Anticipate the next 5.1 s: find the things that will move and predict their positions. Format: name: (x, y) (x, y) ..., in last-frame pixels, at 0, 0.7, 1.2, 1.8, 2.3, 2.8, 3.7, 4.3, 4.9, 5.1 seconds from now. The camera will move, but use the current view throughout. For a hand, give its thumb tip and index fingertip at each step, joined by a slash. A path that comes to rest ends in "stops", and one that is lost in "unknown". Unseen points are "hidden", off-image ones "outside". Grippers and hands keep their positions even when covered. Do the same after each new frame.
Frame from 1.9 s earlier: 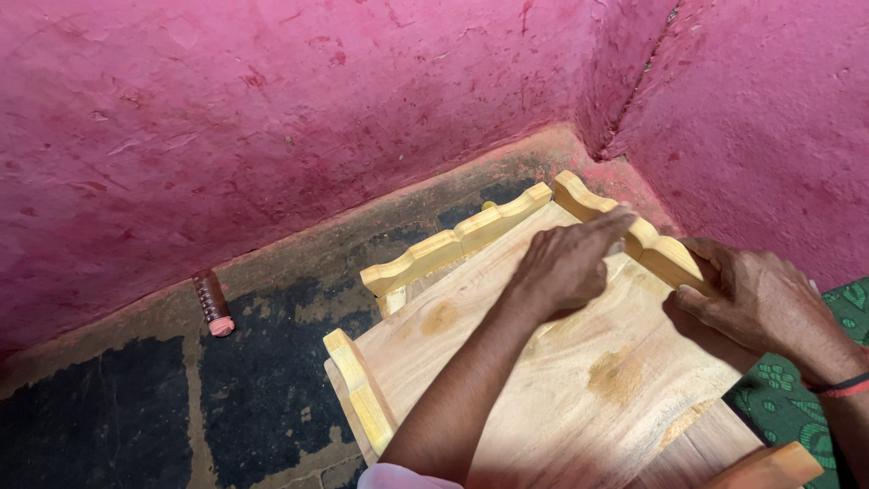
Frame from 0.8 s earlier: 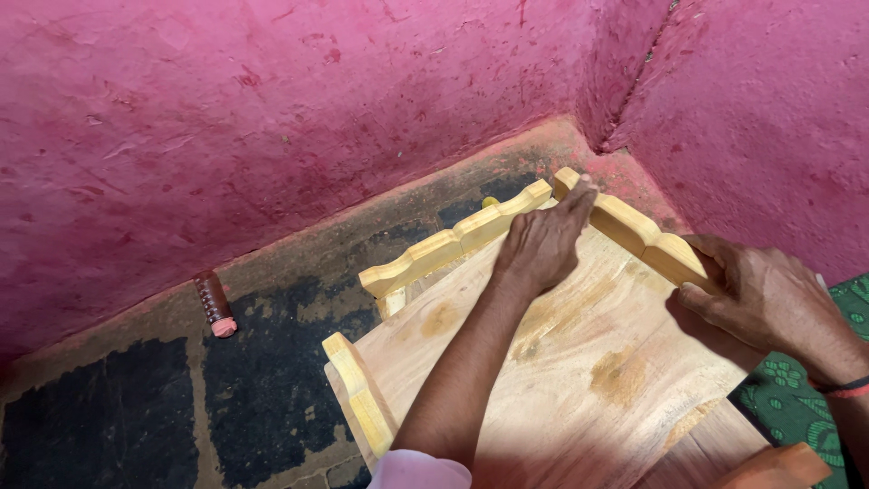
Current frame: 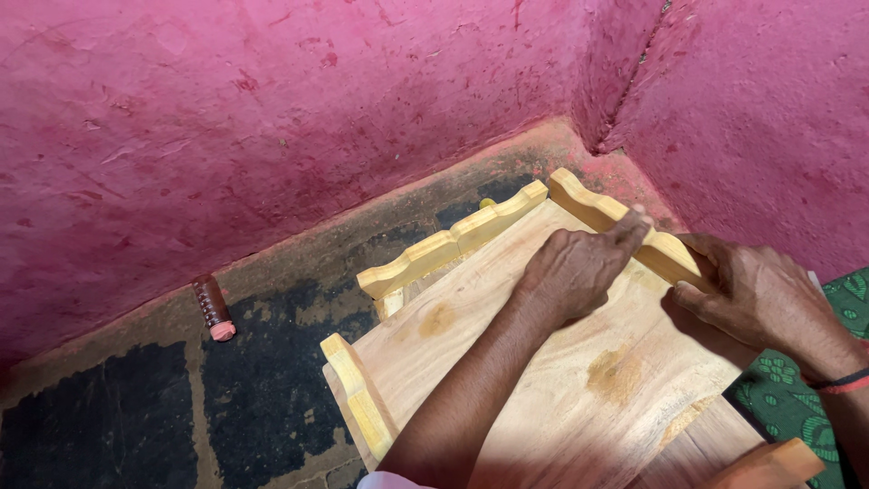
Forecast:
wooden rack with scalloped rails: (540, 350) (538, 352) (539, 350) (533, 351) (534, 352) (535, 347) (509, 347) (500, 346) (511, 344) (513, 345)
small piece of sandpaper: (641, 217) (499, 194) (665, 229) (724, 314) (661, 228) (721, 293) (662, 243) (650, 238) (693, 286) (687, 290)
left hand: (586, 265)/(641, 219) (511, 193)/(507, 182) (632, 278)/(667, 219) (678, 344)/(740, 294) (616, 274)/(664, 220) (733, 301)/(730, 303) (640, 220)/(636, 216) (647, 243)/(645, 250) (690, 354)/(668, 257) (693, 354)/(666, 255)
right hand: (676, 298)/(691, 257) (750, 230)/(712, 217) (771, 232)/(731, 223) (804, 227)/(747, 218) (805, 228)/(751, 219) (800, 229)/(752, 219) (732, 276)/(698, 269) (668, 260)/(657, 218) (723, 287)/(703, 281) (719, 295)/(707, 286)

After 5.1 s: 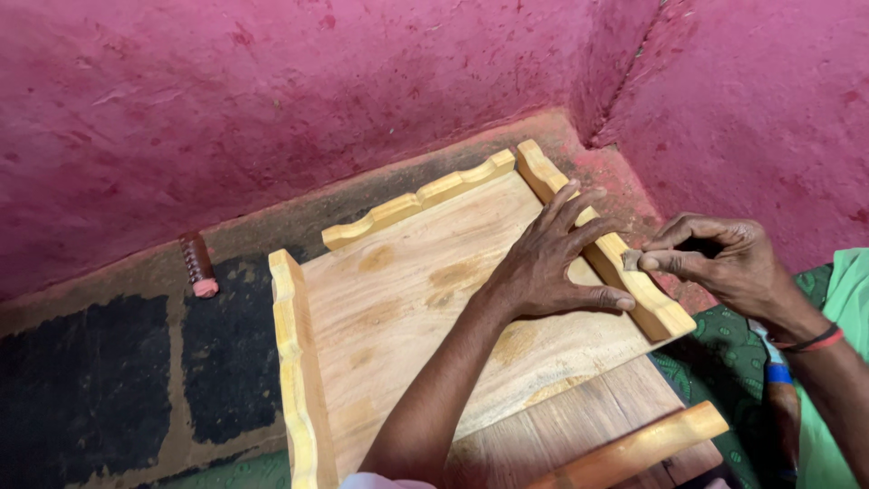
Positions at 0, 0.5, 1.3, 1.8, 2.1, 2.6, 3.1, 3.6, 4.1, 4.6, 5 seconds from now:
small piece of sandpaper: (631, 259) (636, 289) (603, 259) (633, 295) (627, 288) (632, 271) (614, 272) (647, 291) (607, 260) (618, 287) (633, 297)
right hand: (659, 264)/(650, 257) (646, 272)/(637, 270) (639, 275)/(635, 266) (650, 285)/(636, 275) (646, 277)/(637, 269) (649, 281)/(634, 270) (646, 274)/(637, 265) (655, 284)/(638, 271) (643, 274)/(631, 262) (641, 278)/(628, 270) (649, 289)/(632, 283)

